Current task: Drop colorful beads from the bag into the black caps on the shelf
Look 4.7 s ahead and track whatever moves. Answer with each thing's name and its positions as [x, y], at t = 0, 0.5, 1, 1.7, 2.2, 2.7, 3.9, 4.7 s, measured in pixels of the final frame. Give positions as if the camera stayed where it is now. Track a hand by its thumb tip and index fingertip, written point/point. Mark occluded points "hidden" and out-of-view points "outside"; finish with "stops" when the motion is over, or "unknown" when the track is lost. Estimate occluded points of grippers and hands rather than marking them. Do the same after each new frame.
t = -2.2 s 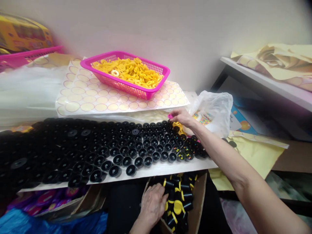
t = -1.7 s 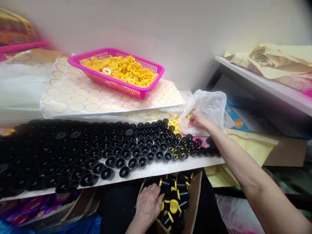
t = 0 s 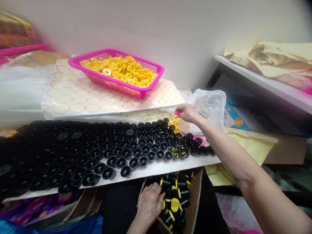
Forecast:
small pink scoop: [177, 112] [184, 115] [191, 118] [162, 126] [189, 112] hidden [157, 121] [194, 119]
right hand: [179, 116]/[177, 117] [188, 119]/[186, 119] [191, 123]/[192, 120] [166, 126]/[163, 128] [188, 115]/[185, 113] [189, 126]/[188, 125] [161, 122]/[158, 125] [197, 121]/[195, 122]

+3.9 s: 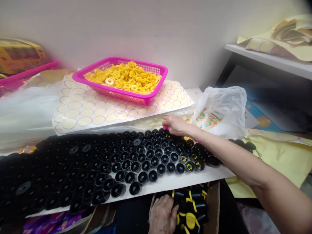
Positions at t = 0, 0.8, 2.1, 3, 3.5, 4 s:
small pink scoop: [165, 127] [207, 121] [201, 125] [162, 134] [204, 114] [198, 123]
right hand: [170, 128]/[166, 131] [210, 123]/[208, 124] [201, 131]/[200, 128] [167, 134]/[164, 138] [203, 118]/[201, 117] [197, 127]/[198, 127]

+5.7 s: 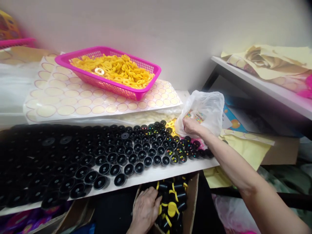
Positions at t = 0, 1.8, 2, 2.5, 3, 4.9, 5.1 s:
small pink scoop: hidden hidden hidden [189, 119] [150, 130] [184, 126] [186, 120]
left hand: [156, 196]/[157, 200] [156, 195]/[157, 200] [157, 196]/[158, 199] [156, 196]/[157, 200] [158, 200]/[158, 202] [132, 143]/[133, 141] [135, 133]/[135, 136]

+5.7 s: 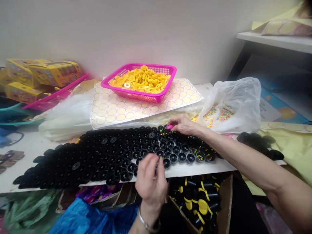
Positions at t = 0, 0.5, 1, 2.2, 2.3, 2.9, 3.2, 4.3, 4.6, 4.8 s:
small pink scoop: [170, 127] [171, 132] [175, 125] [200, 118] stops
left hand: [160, 162]/[159, 158] [188, 210]/[190, 218] [179, 188]/[182, 191] [179, 186]/[180, 193] [179, 185]/[180, 193] [178, 184]/[180, 193] [178, 184]/[180, 193] [179, 183]/[181, 192] [178, 181]/[181, 186] [178, 181]/[181, 183]
right hand: [171, 130]/[170, 130] [177, 132]/[174, 136] [178, 126]/[176, 127] [162, 131]/[165, 132] [162, 131]/[165, 132] [160, 126]/[161, 129] [158, 131]/[160, 134] [159, 132]/[161, 134] [173, 117]/[173, 120] [206, 111]/[204, 113]

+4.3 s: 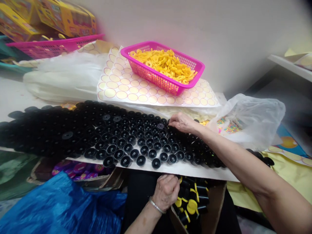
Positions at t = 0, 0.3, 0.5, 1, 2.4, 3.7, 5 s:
small pink scoop: [220, 122] [220, 122] [220, 122] hidden [174, 125] [221, 122] [200, 119]
left hand: [177, 181]/[177, 189] [177, 179]/[179, 183] [178, 178]/[179, 181] [159, 173]/[160, 172] [156, 169]/[156, 167] [165, 123]/[164, 124] [162, 122]/[162, 124]
right hand: [171, 125]/[171, 127] [191, 114]/[189, 117] [222, 118]/[218, 120] [218, 128]/[214, 127] [174, 125]/[174, 129] [215, 124]/[213, 123] [196, 122]/[194, 119]

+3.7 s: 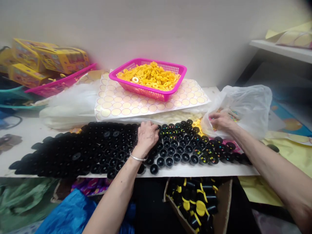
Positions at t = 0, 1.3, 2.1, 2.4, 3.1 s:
small pink scoop: [213, 118] [186, 121] [215, 122] [214, 123] [212, 124]
right hand: [208, 121]/[207, 120] [186, 124]/[184, 121] [215, 127]/[211, 126] [211, 121]/[210, 120] [162, 130]/[160, 132]

